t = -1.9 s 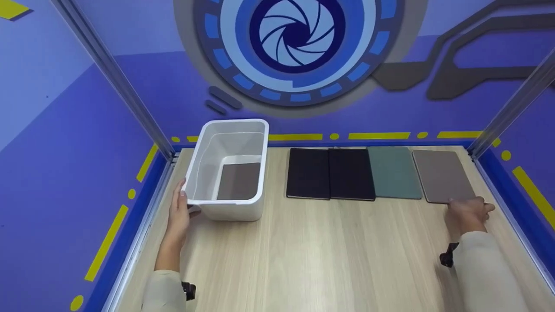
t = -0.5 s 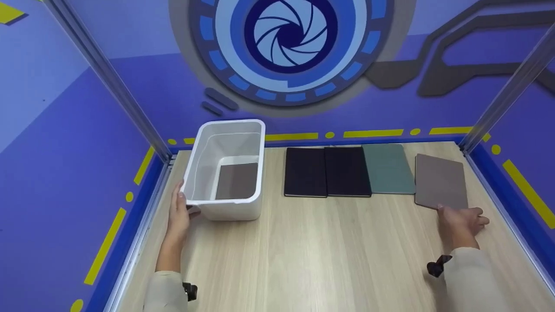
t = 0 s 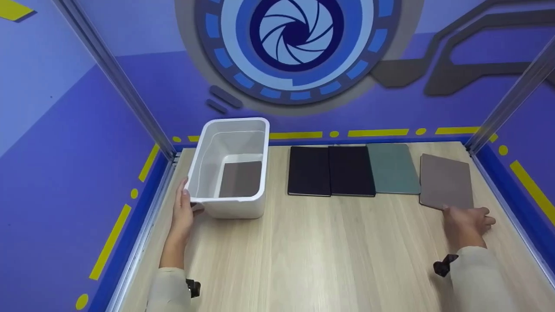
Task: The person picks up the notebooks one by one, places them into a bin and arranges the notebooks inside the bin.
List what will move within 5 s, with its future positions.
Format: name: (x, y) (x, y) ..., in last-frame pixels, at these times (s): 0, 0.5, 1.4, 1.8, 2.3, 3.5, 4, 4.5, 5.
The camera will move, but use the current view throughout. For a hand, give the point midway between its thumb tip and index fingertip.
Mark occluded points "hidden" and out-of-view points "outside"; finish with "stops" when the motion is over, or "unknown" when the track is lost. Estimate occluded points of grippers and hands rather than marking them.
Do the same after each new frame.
gray-brown notebook: (446, 183) (447, 185) (450, 189) (451, 189) (449, 188) (414, 184) (403, 184) stops

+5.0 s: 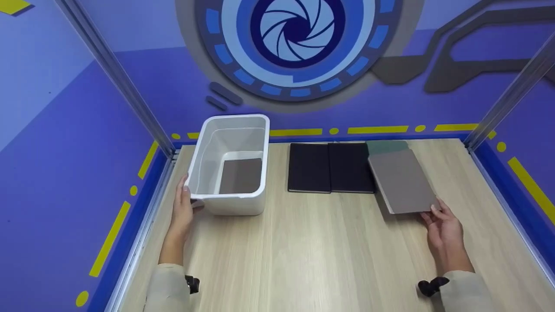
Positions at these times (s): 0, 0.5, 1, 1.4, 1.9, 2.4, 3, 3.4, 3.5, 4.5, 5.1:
gray-brown notebook: (402, 181) (392, 188) (389, 190) (388, 190) (386, 189) (386, 190) (385, 190) (386, 189) (386, 189) (386, 183) (376, 178)
right hand: (434, 203) (425, 204) (418, 202) (418, 204) (416, 203) (415, 203) (415, 202) (415, 201) (416, 202) (417, 200) (410, 194)

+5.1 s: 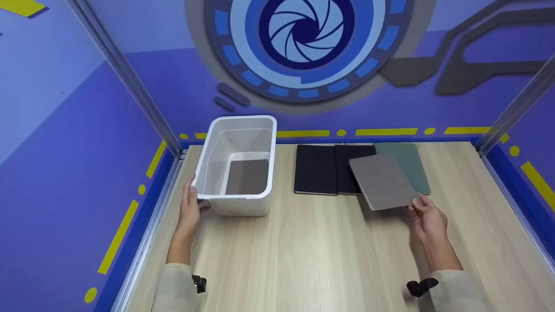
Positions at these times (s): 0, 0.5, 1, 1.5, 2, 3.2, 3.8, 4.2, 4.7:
gray-brown notebook: (383, 181) (373, 173) (358, 167) (342, 163) (327, 155) (279, 145) (258, 149) (250, 151) (243, 155)
right hand: (418, 198) (409, 191) (393, 183) (376, 178) (363, 170) (314, 157) (292, 160) (280, 162) (271, 164)

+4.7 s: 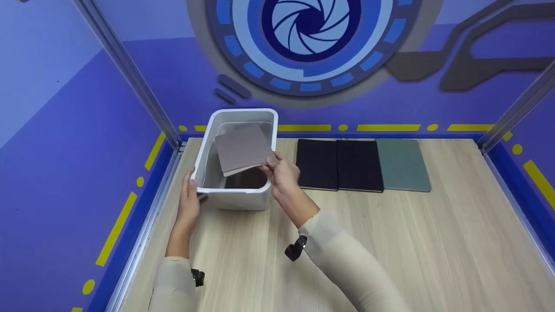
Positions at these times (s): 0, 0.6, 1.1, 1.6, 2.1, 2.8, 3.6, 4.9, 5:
gray-brown notebook: (244, 149) (248, 170) stops
right hand: (272, 159) (263, 161) (276, 162) (306, 165) (345, 171) (396, 186) (434, 199) (431, 190) (433, 190)

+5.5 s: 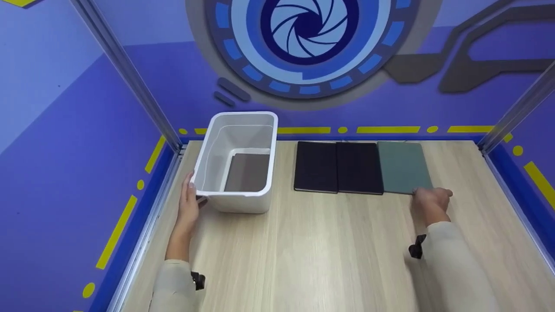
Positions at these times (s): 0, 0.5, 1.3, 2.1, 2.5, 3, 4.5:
green notebook: (404, 167) (405, 170) (410, 174) (410, 175) (409, 175) (409, 176) (414, 179)

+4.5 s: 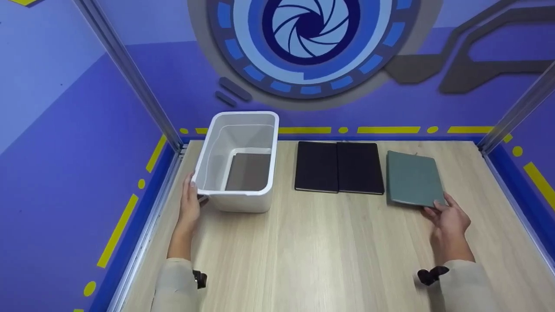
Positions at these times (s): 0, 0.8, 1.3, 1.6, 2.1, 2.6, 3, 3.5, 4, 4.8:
green notebook: (415, 179) (416, 184) (419, 180) (419, 178) (417, 170) (410, 165) (403, 160) (382, 157) (351, 151) (307, 140)
right hand: (440, 201) (446, 203) (446, 200) (446, 196) (445, 187) (440, 181) (433, 176) (412, 170) (382, 162) (341, 152)

